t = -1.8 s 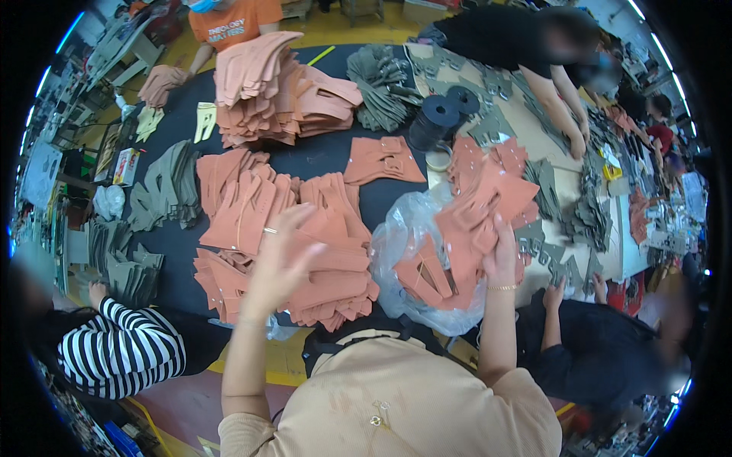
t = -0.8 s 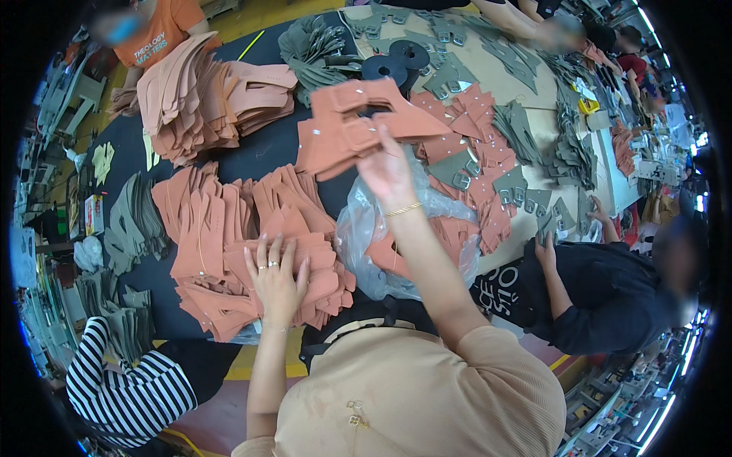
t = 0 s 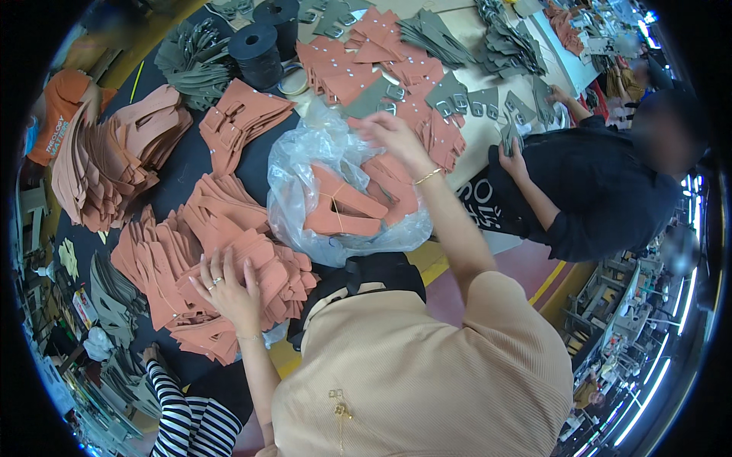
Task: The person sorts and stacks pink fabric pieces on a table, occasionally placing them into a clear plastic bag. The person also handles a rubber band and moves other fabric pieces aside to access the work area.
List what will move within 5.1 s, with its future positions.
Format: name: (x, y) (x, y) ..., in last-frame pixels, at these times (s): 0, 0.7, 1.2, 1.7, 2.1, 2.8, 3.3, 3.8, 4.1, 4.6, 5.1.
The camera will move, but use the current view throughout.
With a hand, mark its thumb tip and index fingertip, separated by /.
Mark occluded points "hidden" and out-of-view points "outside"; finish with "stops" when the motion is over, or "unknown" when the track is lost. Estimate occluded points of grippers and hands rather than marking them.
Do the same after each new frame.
single slotted pink fabric piece: (391, 181) (399, 159) (351, 135) (331, 138) (342, 101) (347, 111) (454, 170) (410, 210) (334, 214) (339, 193) (331, 204)
thick banded bundle of pink pieces: (397, 197) (397, 197) (397, 197) (397, 197) (397, 197) (397, 197) (397, 197) (397, 197) (397, 197) (386, 173) (384, 179)
left hand: (245, 261)/(228, 251) (242, 259)/(226, 249) (246, 258)/(228, 249) (188, 317)/(173, 307) (200, 318)/(205, 305) (209, 316)/(195, 310) (365, 218)/(370, 208) (333, 157)/(332, 137) (267, 140)/(274, 141) (356, 194)/(356, 181) (358, 192)/(346, 185)
right hand: (362, 131)/(358, 129) (410, 151)/(409, 146) (380, 123)/(376, 113) (367, 128)/(365, 118) (400, 91)/(391, 77) (406, 100)/(397, 80) (467, 170)/(458, 163) (411, 211)/(406, 210) (358, 194)/(350, 188) (389, 151)/(375, 141) (399, 171)/(377, 147)

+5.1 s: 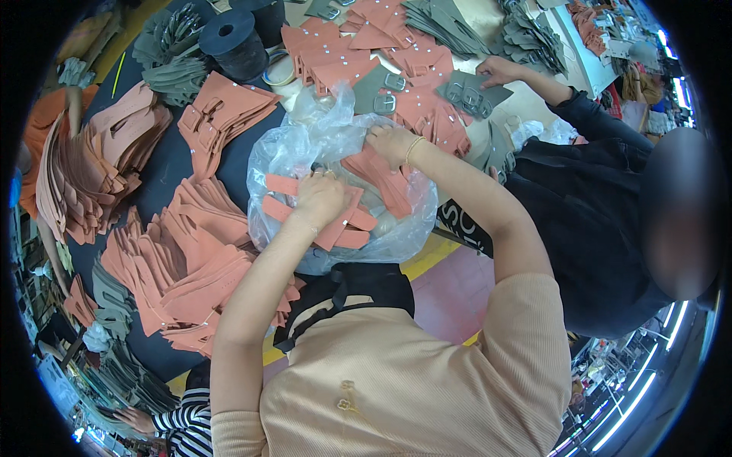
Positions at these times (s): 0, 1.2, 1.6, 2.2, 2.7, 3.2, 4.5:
thick banded bundle of pink pieces: (379, 178) (403, 149) (301, 218) (257, 261) (247, 260) (250, 242) (268, 219)
left hand: (348, 195)/(336, 187) (356, 224)/(335, 167) (258, 218)/(281, 182) (198, 270)/(216, 233) (197, 281)/(208, 253) (204, 267)/(216, 240) (216, 239)/(232, 223)
right hand: (395, 170)/(373, 141) (449, 152)/(452, 118) (423, 184)/(362, 147) (305, 321)/(293, 272) (316, 309)/(308, 275) (321, 255)/(314, 226) (313, 218)/(286, 203)

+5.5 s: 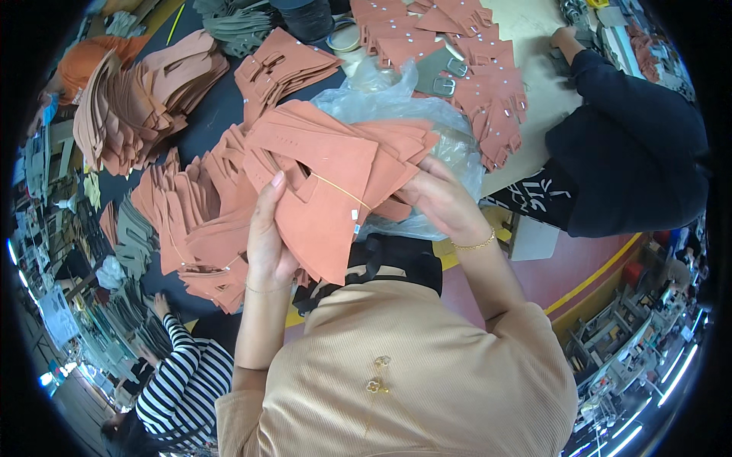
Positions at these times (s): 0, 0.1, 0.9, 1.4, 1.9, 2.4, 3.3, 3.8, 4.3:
thick banded bundle of pink pieces: (332, 177) (332, 178) (331, 193) (316, 213) (318, 212) (310, 186) (337, 195) (231, 195) (225, 195)
left hand: (275, 181)/(296, 168) (275, 180)/(297, 165) (275, 181)/(304, 166) (253, 176)/(317, 162) (259, 179)/(321, 166) (222, 164)/(315, 145) (332, 270)/(293, 180) (139, 200)/(228, 138) (180, 207)/(192, 191)
right hand: (394, 172)/(370, 152) (395, 174)/(373, 152) (376, 222)/(366, 160) (319, 210)/(352, 199) (322, 208)/(358, 202) (335, 217)/(317, 164) (349, 229)/(346, 169) (290, 220)/(263, 185) (390, 169)/(397, 146)

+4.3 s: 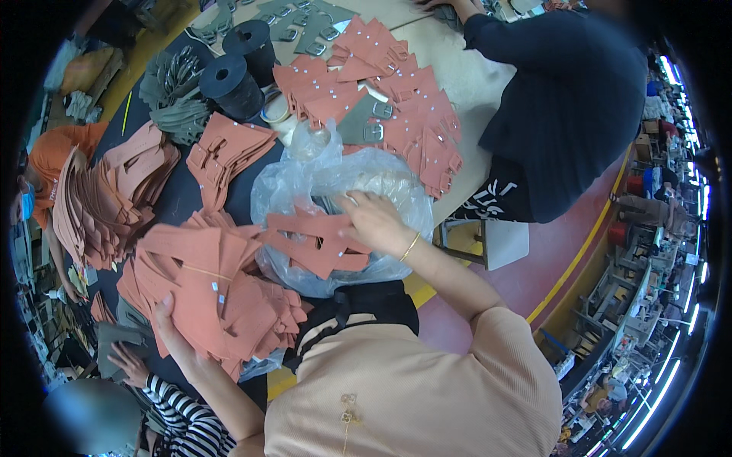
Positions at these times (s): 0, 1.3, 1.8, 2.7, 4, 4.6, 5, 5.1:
single slotted pink fabric piece: (315, 239) (362, 190) (340, 161) stops
thick banded bundle of pink pieces: (200, 280) (209, 286) (213, 285) (207, 305) (268, 256) (274, 213) stops
banded bundle of pink pieces: (343, 258) (343, 258) (343, 258) (339, 231) (422, 200) (367, 252) (324, 271) (316, 269)
left hand: (164, 297)/(171, 280) (182, 302)/(187, 286) (186, 305)/(190, 287) (203, 317)/(195, 289) (252, 269)/(245, 242) (318, 267)/(297, 223) (316, 298)/(317, 263) (312, 296)/(310, 257)
right hand: (339, 226)/(341, 202) (368, 190)/(370, 178) (379, 140)/(372, 133) (343, 237)/(341, 210) (436, 219)/(450, 185) (395, 268)/(383, 209) (354, 301)/(337, 236) (346, 330)/(322, 259)

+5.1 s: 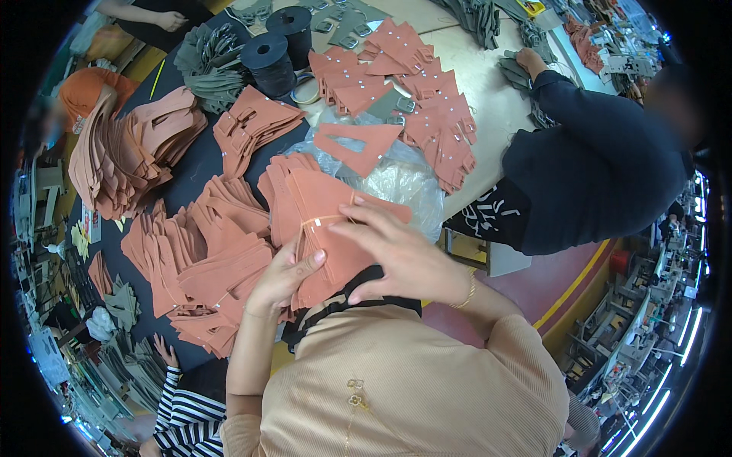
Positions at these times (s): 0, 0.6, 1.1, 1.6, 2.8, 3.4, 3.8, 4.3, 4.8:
banded bundle of pink pieces: (332, 234) (328, 226) (334, 225) (340, 230) (315, 248) (311, 236) (183, 228) (273, 197) (265, 195)
banded bundle of labelled pink pieces: (348, 221) (348, 221) (348, 221) (348, 221) (348, 221) (348, 221) (348, 221) (336, 223) (331, 219)
left hand: (326, 255)/(325, 225) (308, 274)/(299, 226) (301, 274)/(291, 229) (301, 272)/(294, 230) (286, 250)/(316, 238) (234, 250)/(286, 229) (158, 266)/(169, 235) (239, 214)/(261, 199) (233, 210)/(250, 195)
right hand: (355, 292)/(341, 218) (328, 306)/(319, 224) (325, 268)/(323, 232) (347, 235)/(339, 220) (411, 206)/(382, 206) (311, 316)/(306, 270) (367, 203)/(365, 196) (338, 223)/(353, 202) (335, 225)/(347, 205)

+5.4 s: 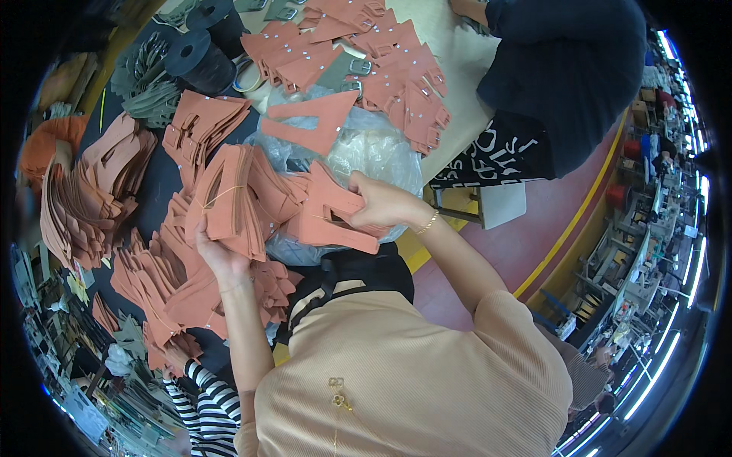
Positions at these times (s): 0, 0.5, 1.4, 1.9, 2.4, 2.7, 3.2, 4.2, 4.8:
banded bundle of pink pieces: (229, 201) (227, 204) (231, 201) (231, 200) (238, 199) (261, 199) (243, 172) stops
banded bundle of labelled pink pieces: (332, 210) (335, 202) (337, 203) (342, 205) (391, 198) (366, 201) (306, 217) (303, 212) (271, 218)
left hand: (203, 217)/(217, 198) (202, 220)/(217, 200) (207, 215)/(222, 197) (208, 211)/(222, 195) (212, 212)/(226, 197) (242, 204)/(225, 192) (232, 229)/(268, 219) (253, 250)/(263, 227) (234, 250)/(233, 246)
right hand: (352, 221)/(352, 192) (347, 211)/(354, 181) (313, 193)/(312, 176) (337, 198)/(328, 160) (449, 191)/(419, 148) (429, 184)/(397, 134) (368, 187)/(312, 121) (359, 189)/(313, 140) (327, 243)/(286, 220)

